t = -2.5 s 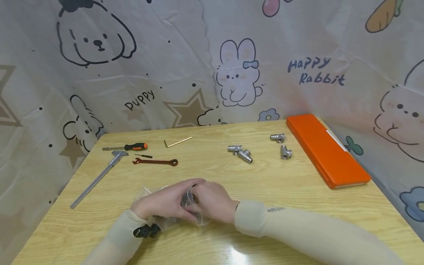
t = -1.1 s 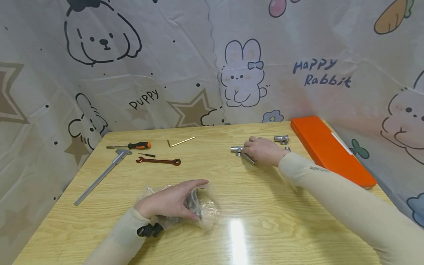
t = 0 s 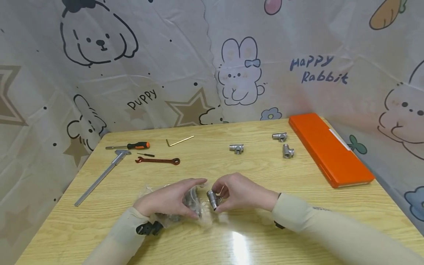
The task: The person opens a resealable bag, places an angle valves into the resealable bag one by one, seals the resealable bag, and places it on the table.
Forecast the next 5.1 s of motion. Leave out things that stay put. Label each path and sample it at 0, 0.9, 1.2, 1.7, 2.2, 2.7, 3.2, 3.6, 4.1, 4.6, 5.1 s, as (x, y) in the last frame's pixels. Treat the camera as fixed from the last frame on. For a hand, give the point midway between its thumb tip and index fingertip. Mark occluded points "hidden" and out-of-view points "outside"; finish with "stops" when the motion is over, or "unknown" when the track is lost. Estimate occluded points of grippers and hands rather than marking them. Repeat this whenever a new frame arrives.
chrome angle valve: (237, 148) (237, 148) (237, 148) (237, 148) (237, 148) (236, 147) (235, 160) (217, 199) hidden hidden hidden
right hand: (214, 201) (188, 200) (192, 197) (216, 172) (238, 142) (236, 147) (235, 161) (217, 197) (199, 206) (200, 204) (259, 158)

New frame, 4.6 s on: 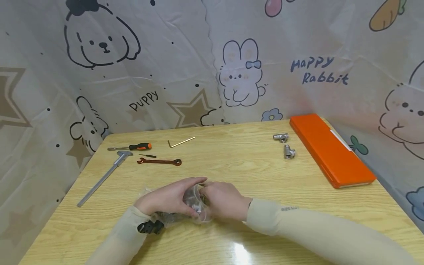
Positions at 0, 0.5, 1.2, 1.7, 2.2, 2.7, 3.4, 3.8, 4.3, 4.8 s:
chrome angle valve: (289, 152) (289, 151) (288, 150) (278, 154) (229, 188) hidden hidden hidden hidden hidden
chrome angle valve: (281, 137) (281, 137) (281, 137) (281, 137) (281, 137) (281, 137) (281, 137) (281, 137) (281, 137) (269, 142)
right hand: (201, 204) (261, 158) (284, 152) (274, 156) (228, 190) (198, 205) (199, 202) (249, 151) (272, 134) (274, 135)

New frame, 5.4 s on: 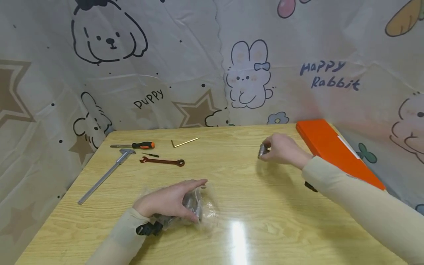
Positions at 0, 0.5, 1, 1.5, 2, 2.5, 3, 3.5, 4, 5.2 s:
clear resealable plastic bag: (186, 208) (186, 208) (185, 206) (185, 207) (187, 208) (183, 206) (183, 206) (200, 198) (233, 181) (249, 166)
chrome angle valve: (263, 151) (217, 199) hidden hidden hidden hidden hidden hidden hidden hidden
left hand: (203, 196) (203, 197) (203, 195) (203, 194) (202, 191) (212, 181) (210, 184) (203, 159) (215, 141) (216, 131)
right hand: (261, 155) (215, 199) (190, 201) (194, 201) (212, 219) (207, 216) (211, 229) (243, 191) (276, 157) (277, 135)

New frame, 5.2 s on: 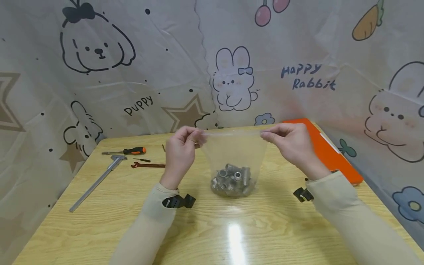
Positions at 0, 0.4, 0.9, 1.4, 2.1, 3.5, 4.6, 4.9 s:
clear resealable plastic bag: (233, 164) (232, 172) (233, 179) (233, 178) (233, 178) (232, 183) stops
left hand: (202, 132) (197, 140) (202, 149) (202, 151) (202, 151) (213, 160) stops
right hand: (259, 134) (257, 141) (260, 147) (261, 147) (259, 149) (221, 156) (223, 158) (225, 157)

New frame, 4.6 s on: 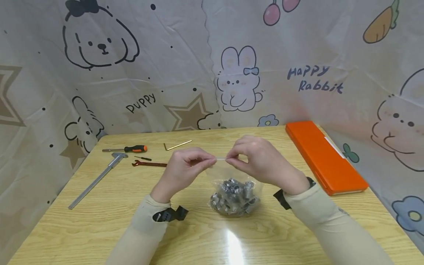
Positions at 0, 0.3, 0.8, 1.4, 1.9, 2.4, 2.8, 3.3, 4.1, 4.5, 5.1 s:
clear resealable plastic bag: (235, 187) (235, 187) (234, 186) (233, 185) (233, 184) (233, 184) (235, 183) (237, 196) (230, 181) (229, 181) (229, 178)
left hand: (214, 161) (213, 161) (213, 160) (210, 157) (207, 156) (208, 156) (207, 153) (203, 166) (209, 145) (211, 150) (211, 163)
right hand: (227, 161) (229, 160) (234, 158) (243, 155) (256, 153) (264, 153) (270, 149) (273, 164) (249, 145) (245, 151) (243, 162)

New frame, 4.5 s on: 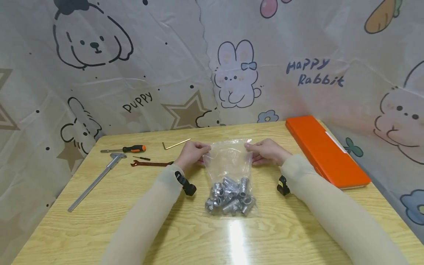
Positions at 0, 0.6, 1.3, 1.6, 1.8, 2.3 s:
clear resealable plastic bag: (229, 179) (229, 176) (228, 172) (228, 168) stops
left hand: (210, 148) (210, 162) (208, 164) (207, 163) stops
right hand: (245, 148) (243, 159) (246, 161) (246, 158) stops

